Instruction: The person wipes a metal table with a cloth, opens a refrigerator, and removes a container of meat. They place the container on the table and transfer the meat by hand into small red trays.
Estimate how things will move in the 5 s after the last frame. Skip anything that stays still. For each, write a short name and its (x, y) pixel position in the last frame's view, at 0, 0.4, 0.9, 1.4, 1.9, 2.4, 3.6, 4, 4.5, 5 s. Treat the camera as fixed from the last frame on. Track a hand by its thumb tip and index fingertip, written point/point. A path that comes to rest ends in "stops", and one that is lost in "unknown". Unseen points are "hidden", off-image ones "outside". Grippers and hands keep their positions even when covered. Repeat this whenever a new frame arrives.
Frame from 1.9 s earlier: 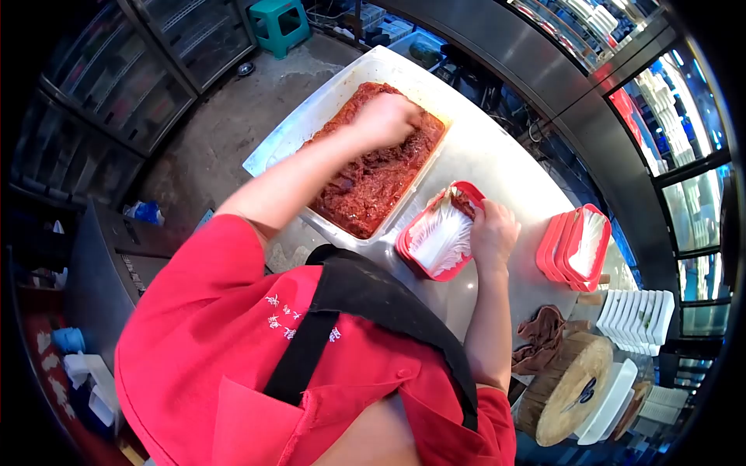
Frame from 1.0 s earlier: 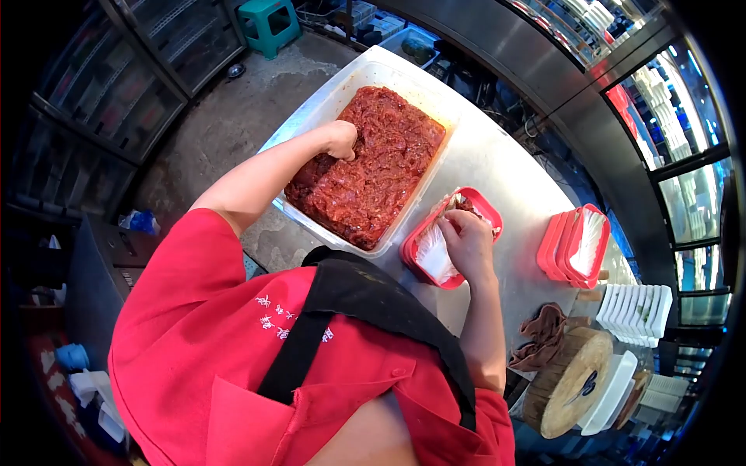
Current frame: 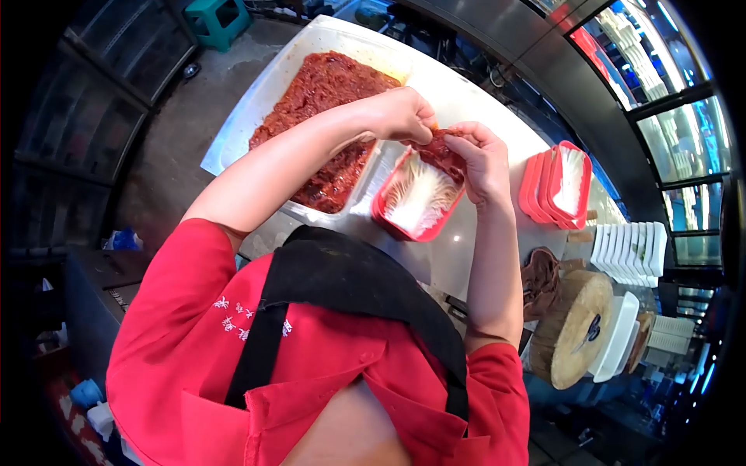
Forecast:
marinated meat slice: (441, 150) (447, 182) (433, 156) (436, 158) (440, 160) stops
marinated meat slice: hidden hidden hidden (338, 99) (425, 115) (427, 180) stops
marinated meat slice: hidden hidden hidden hidden hidden hidden hidden hidden (330, 90) (392, 113)
left hand: (423, 141)/(421, 143) (437, 175)/(434, 173) (334, 114)/(336, 105) (330, 105)/(332, 102) (413, 120)/(418, 114) (416, 165)/(421, 164) (339, 93)/(346, 91) (336, 99)/(337, 88) (319, 78)/(322, 85) (380, 113)/(382, 121)
right hand: (443, 138)/(446, 132) (452, 180)/(456, 175) (439, 177)/(443, 170) (413, 162)/(418, 153) (451, 110)/(428, 98) (441, 186)/(444, 183) (422, 192)/(427, 187) (383, 149)/(390, 147) (364, 114)/(369, 107) (406, 100)/(400, 103)

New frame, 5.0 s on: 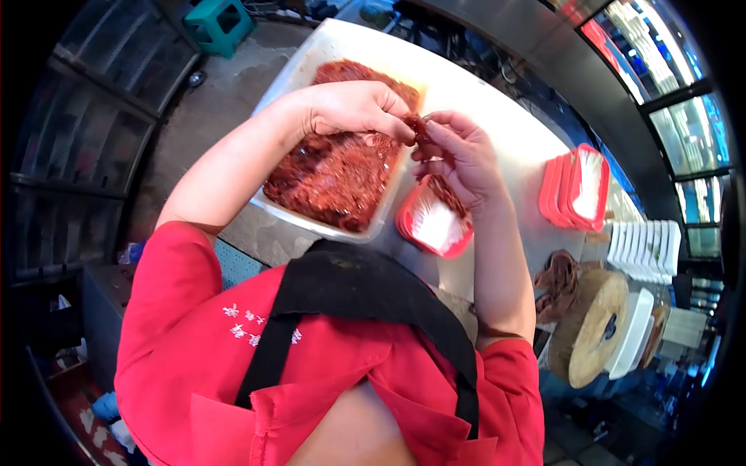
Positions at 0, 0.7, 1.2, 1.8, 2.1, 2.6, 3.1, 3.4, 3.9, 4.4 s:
small red tray with cabbage leaf: (439, 213) (439, 213) (439, 213) (439, 213) (439, 213) (439, 213) (439, 213) (453, 200) (454, 202) (506, 250)
marinated meat slice: (416, 130) (439, 206) (432, 208) (445, 216) stops
marinated meat slice: hidden hidden hidden (374, 124) (440, 202) (437, 233) (432, 236) (440, 234) stops
left hand: (408, 137)/(410, 144) (426, 195)/(426, 193) (372, 109)/(370, 104) (362, 126)/(367, 130) (424, 196)/(433, 192) (430, 227)/(432, 219) (426, 229)/(428, 220) (424, 227)/(422, 223) (316, 170)/(327, 158) (322, 171)/(324, 166)
right hand: (434, 123)/(427, 125) (455, 224)/(455, 219) (449, 217)/(455, 217) (399, 134)/(397, 117) (453, 196)/(449, 188) (450, 239)/(457, 236) (442, 242)/(445, 243) (463, 235)/(478, 242) (470, 241)/(483, 235) (515, 286)/(525, 284)

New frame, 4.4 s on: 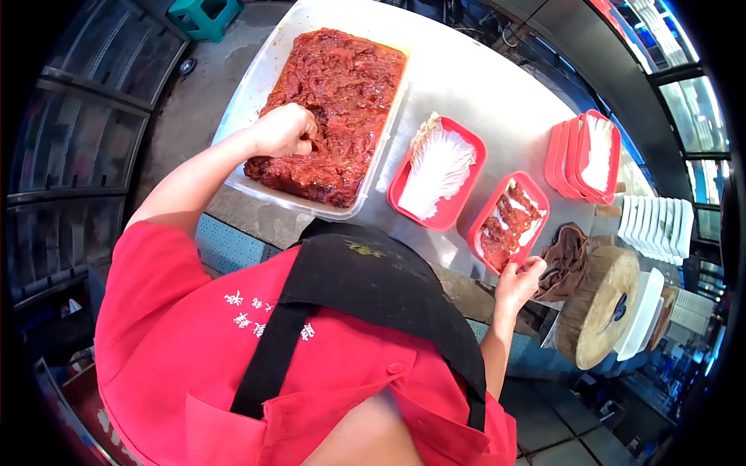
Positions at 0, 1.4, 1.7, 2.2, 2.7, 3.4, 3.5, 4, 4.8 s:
marinated meat slice: (312, 137) (452, 145) stops
marinated meat slice: hidden hidden hidden (357, 78) (441, 113) (444, 154) (451, 152) (442, 161) (430, 160)
left hand: (301, 145)/(304, 141) (374, 51)/(377, 50) (333, 63)/(343, 59) (339, 81)/(348, 81) (431, 115)/(433, 107) (440, 136)/(446, 131) (449, 145)/(456, 141) (434, 169)/(438, 171) (364, 84)/(366, 77)
right hand: (519, 263)/(530, 261) (474, 154)/(473, 148) (456, 154)/(455, 151) (369, 86)/(372, 77) (463, 123)/(451, 122) (465, 174)/(463, 171) (467, 169)/(467, 164) (452, 170)/(453, 167) (447, 162)/(448, 157)

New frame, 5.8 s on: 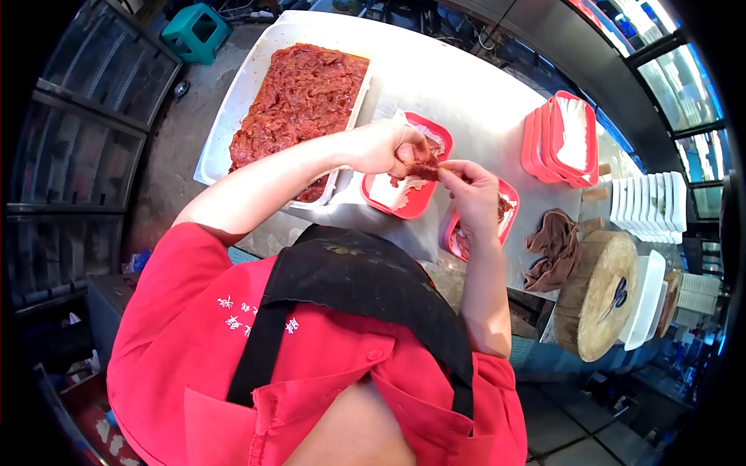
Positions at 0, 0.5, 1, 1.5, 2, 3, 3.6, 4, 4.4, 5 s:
small red tray with cabbage leaf: (406, 167) (406, 167) (406, 167) (406, 167) (406, 167) (406, 167) (406, 167) (408, 164) (466, 174) (491, 217)
marinated meat slice: (423, 170) (402, 166) stops
marinated meat slice: hidden hidden hidden hidden (311, 89) (404, 164) (403, 185) (396, 183) stops
left hand: (400, 173)/(416, 161) (357, 117)/(359, 109) (316, 87)/(319, 83) (339, 93)/(345, 85) (289, 86)/(297, 84) (395, 149)/(404, 145) (382, 175)/(388, 167) (298, 106)/(293, 98) (328, 103)/(326, 97) (332, 73)/(338, 71)
right hand: (442, 170)/(440, 167) (415, 175)/(417, 172) (400, 171)/(404, 167) (394, 162)/(399, 159) (364, 129)/(367, 126) (405, 174)/(404, 155) (443, 192)/(448, 196) (427, 192)/(433, 201) (483, 206)/(485, 216) (509, 236)/(519, 248)

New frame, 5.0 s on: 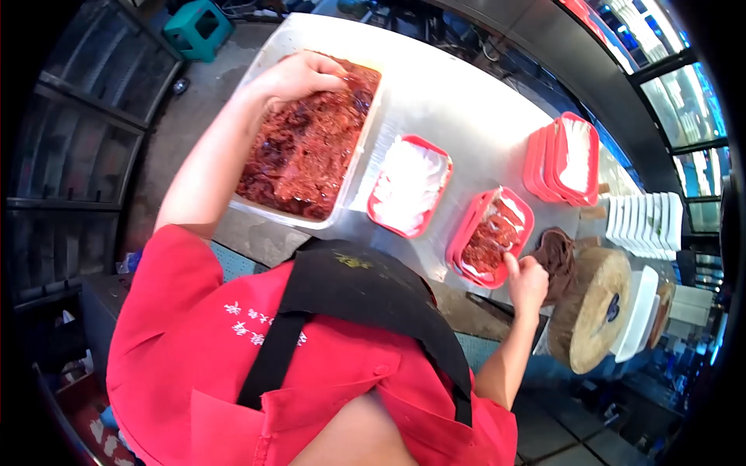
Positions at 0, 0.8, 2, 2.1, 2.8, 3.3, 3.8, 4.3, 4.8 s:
marinated meat slice: (345, 90) (418, 161) (414, 165) (411, 163) hidden hidden hidden (413, 163) (413, 163)
marinated meat slice: hidden hidden hidden hidden (308, 100) (290, 112) (311, 108) (432, 134) (431, 175)
left hand: (345, 89)/(351, 87) (409, 148)/(409, 145) (333, 69)/(333, 62) (335, 71)/(336, 63) (296, 104)/(305, 105) (271, 113)/(285, 107) (295, 111)/(312, 89) (416, 137)/(423, 137) (424, 170)/(432, 168)
right hand: (510, 257)/(519, 268) (424, 163)/(424, 153) (432, 151)/(431, 148) (426, 151)/(425, 148) (366, 117)/(366, 113) (310, 121)/(313, 116) (319, 104)/(322, 93) (439, 126)/(443, 118) (447, 176)/(447, 166)

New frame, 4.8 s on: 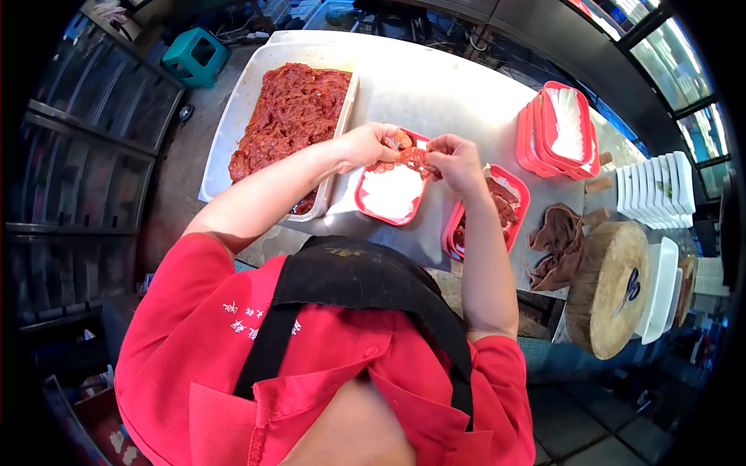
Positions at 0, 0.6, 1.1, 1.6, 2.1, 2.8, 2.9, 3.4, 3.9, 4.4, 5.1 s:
marinated meat slice: hidden hidden (309, 135) (376, 126) (412, 179) (401, 182) stops
marinated meat slice: hidden hidden hidden hidden hidden (275, 143) (266, 138) (271, 129) (315, 120) (392, 176) (391, 193)
left hand: (400, 154)/(409, 152) (322, 118)/(323, 112) (276, 148)/(284, 144) (328, 137)/(341, 132) (387, 184)/(389, 176) (267, 152)/(273, 140) (259, 145)/(262, 141) (263, 126)/(268, 127) (297, 97)/(304, 102) (394, 144)/(401, 153) (379, 197)/(386, 176)
right hand: (426, 158)/(426, 148) (414, 176)/(417, 169) (392, 164)/(391, 154) (354, 113)/(346, 112) (408, 186)/(411, 180) (378, 170)/(385, 166) (364, 158)/(372, 155) (277, 126)/(280, 118) (326, 113)/(323, 111) (405, 171)/(397, 168) (396, 208)/(403, 201)

